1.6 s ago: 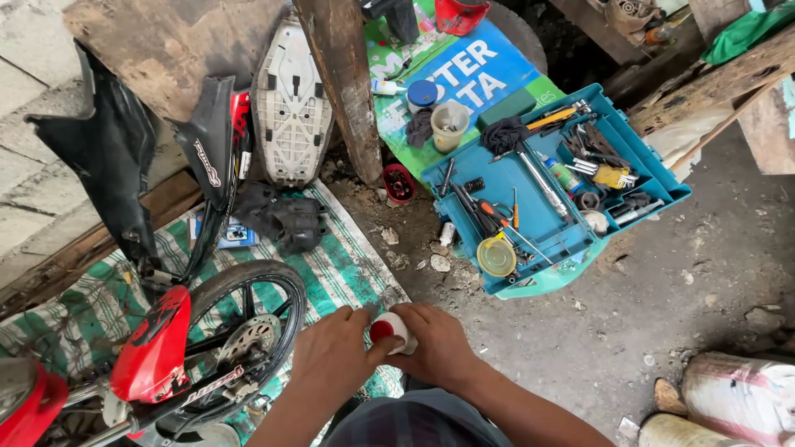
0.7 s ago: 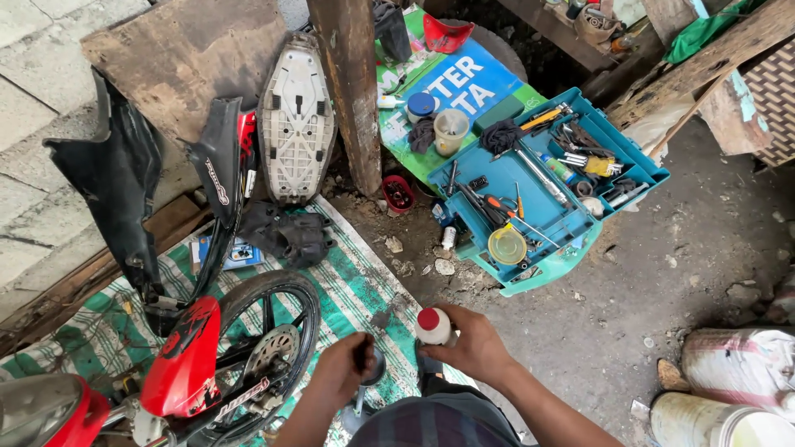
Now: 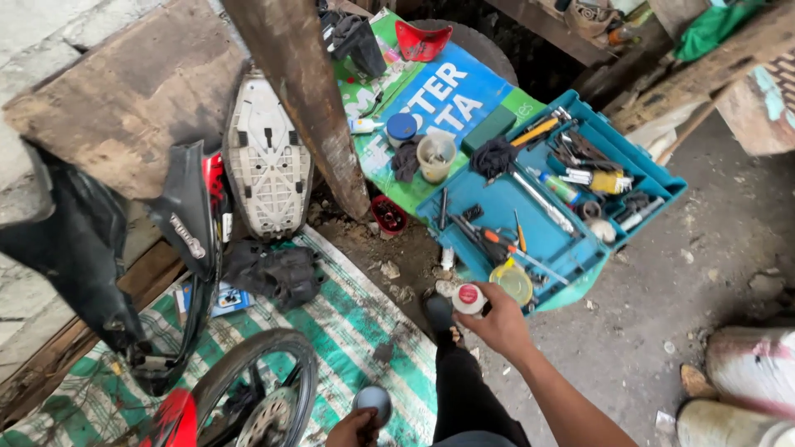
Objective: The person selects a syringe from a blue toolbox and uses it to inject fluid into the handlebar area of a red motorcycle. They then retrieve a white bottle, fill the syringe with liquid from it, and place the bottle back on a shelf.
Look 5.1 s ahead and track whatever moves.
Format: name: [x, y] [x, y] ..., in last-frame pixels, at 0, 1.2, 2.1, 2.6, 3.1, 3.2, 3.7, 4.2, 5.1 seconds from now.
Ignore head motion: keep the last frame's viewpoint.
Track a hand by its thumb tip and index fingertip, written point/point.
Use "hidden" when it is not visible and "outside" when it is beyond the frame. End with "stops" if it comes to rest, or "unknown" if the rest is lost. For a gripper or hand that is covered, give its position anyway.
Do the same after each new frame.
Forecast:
white bottle with red cap: [468, 298] [480, 184] [463, 120] stops
left hand: [369, 411]/[376, 407] [468, 214]/[458, 226] [424, 217]/[428, 227] [409, 212]/[419, 218] [454, 243]/[461, 243] [454, 249]/[466, 253] [452, 269]/[461, 267] [444, 278]/[456, 281] [420, 396]/[430, 393]
right hand: [455, 315]/[468, 288] [471, 201]/[474, 180] [454, 129]/[467, 116] [466, 131]/[489, 121] [520, 219]/[527, 210] [535, 228]/[541, 221] [514, 260]/[517, 257] [504, 280]/[505, 277] [554, 374]/[561, 365]

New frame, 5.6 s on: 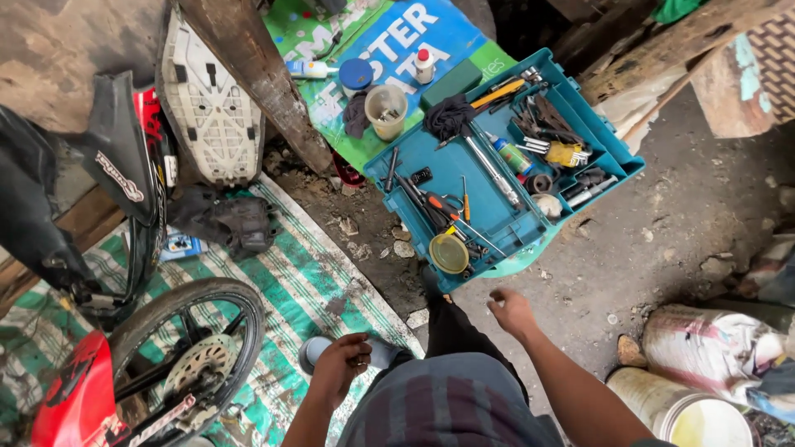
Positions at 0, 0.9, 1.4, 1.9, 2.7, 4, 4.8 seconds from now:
round yellowish plastic lid: [448, 253] [448, 253] [448, 245] [464, 193] stops
black rag: [448, 117] [448, 117] [448, 117] [448, 117] [448, 117] [480, 103] [464, 117]
left hand: [358, 348]/[367, 337] [410, 278]/[420, 279] [410, 275]/[418, 276] [422, 264]/[429, 265] [413, 268]/[422, 270] [409, 274]/[417, 276] [407, 306]/[413, 308]
right hand: [488, 300]/[489, 293] [488, 253]/[482, 244] [467, 243]/[470, 249] [495, 238]/[494, 241] [490, 126]/[492, 124] [507, 85]/[498, 84] [476, 250]/[484, 240]

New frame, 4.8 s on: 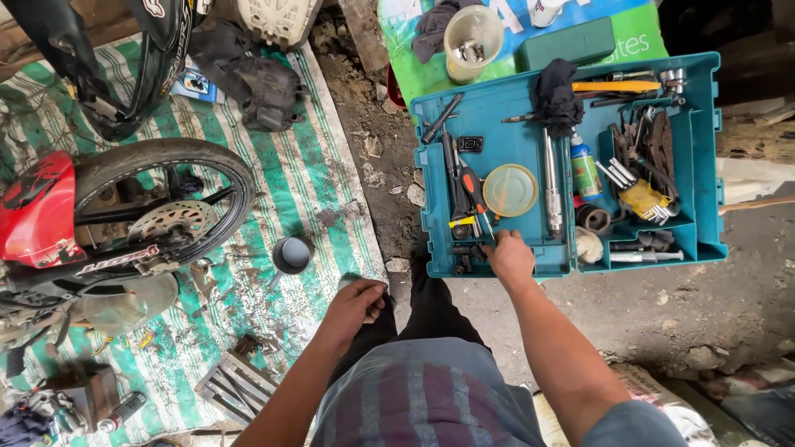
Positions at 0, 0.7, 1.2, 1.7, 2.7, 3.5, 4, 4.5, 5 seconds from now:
plastic syringe: [643, 257] [643, 257] [643, 257] [643, 257] [666, 259] [516, 250] hidden hidden hidden
long screwdriver with orange and black handle: [478, 207] [526, 157] [508, 155] stops
left hand: [380, 287]/[386, 288] [364, 308]/[370, 307] [377, 300]/[383, 300] [405, 295]/[408, 296] [428, 265]/[433, 273] [353, 292]/[368, 292] [275, 343]/[289, 337] [235, 378]/[250, 368] [209, 357]/[226, 350]
right hand: [484, 250]/[498, 243] [542, 199]/[556, 196] [479, 311]/[484, 302] [556, 299]/[561, 295] [694, 270]/[702, 267] [540, 256]/[513, 240] [292, 148]/[332, 169] [257, 140]/[298, 150] [250, 101]/[283, 107]

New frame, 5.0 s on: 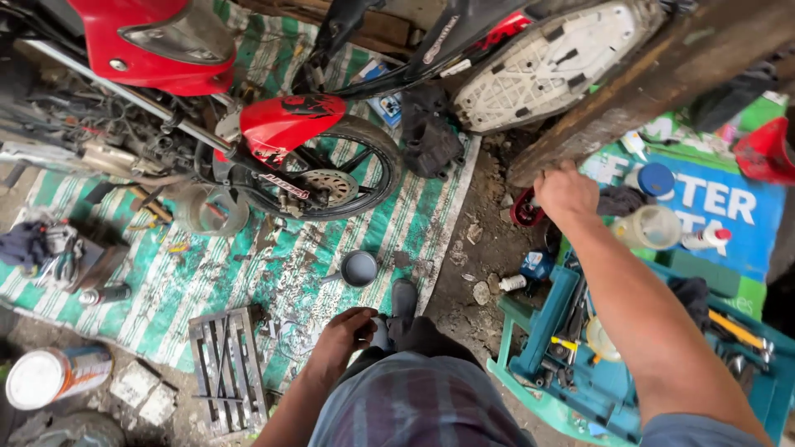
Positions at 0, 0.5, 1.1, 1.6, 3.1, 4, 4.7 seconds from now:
plastic syringe: hidden hidden [551, 170] hidden [329, 73] outside outside
left hand: [367, 312]/[378, 315] [358, 293]/[367, 295] [336, 303]/[345, 302] [330, 297]/[340, 301] [149, 126]/[171, 132] outside outside
right hand: [539, 172]/[543, 187] [531, 179]/[535, 195] [547, 190]/[552, 188] [491, 317]/[496, 320] [354, 73]/[357, 57] outside outside

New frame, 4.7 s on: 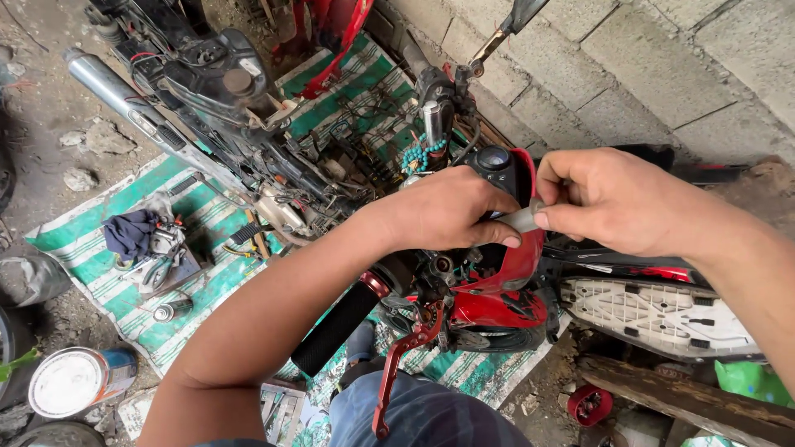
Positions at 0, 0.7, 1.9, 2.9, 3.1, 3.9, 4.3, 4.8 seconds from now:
plastic syringe: [522, 220] [511, 221] [508, 220] [501, 223] [500, 223] [526, 233] [516, 239] [521, 241]
motorcycle handlebar with red lever: [416, 255] [416, 255] [416, 255] [416, 255] [416, 255] [416, 255] [416, 255] [440, 202]
left hand: [520, 246]/[501, 229] [509, 245]/[491, 232] [508, 243]/[485, 234] [507, 245]/[496, 239] [507, 246]/[499, 238] [516, 228]/[512, 201] [334, 299]/[376, 329] [364, 351]/[390, 345]
right hand: [538, 223]/[555, 217] [519, 223]/[545, 216] [511, 220]/[541, 205] [507, 231]/[547, 208] [506, 234]/[550, 206] [556, 252]/[565, 235] [558, 247]/[563, 234] [562, 255]/[557, 244]

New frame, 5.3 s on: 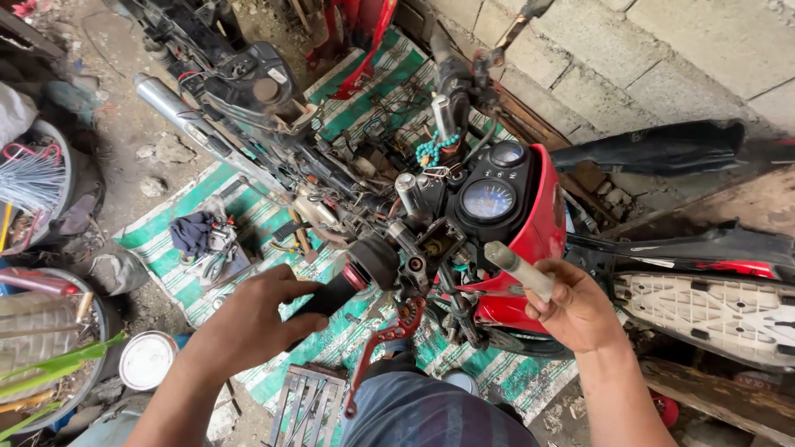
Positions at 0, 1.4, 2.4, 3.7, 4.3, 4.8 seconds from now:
plastic syringe: [522, 271] [478, 233] [465, 237] [448, 237] [437, 246] [435, 242]
motorcycle handlebar with red lever: [416, 205] [405, 209] [398, 213] stops
left hand: [324, 318]/[324, 292] [332, 334]/[275, 272] [344, 347]/[277, 274] [320, 297]/[286, 281] [352, 339]/[284, 277] [352, 340]/[283, 273]
right hand: [561, 291]/[539, 268] [528, 237]/[520, 221] [474, 240]/[479, 224] [447, 241]/[457, 226] [453, 241]/[461, 224] [466, 244]/[475, 233]

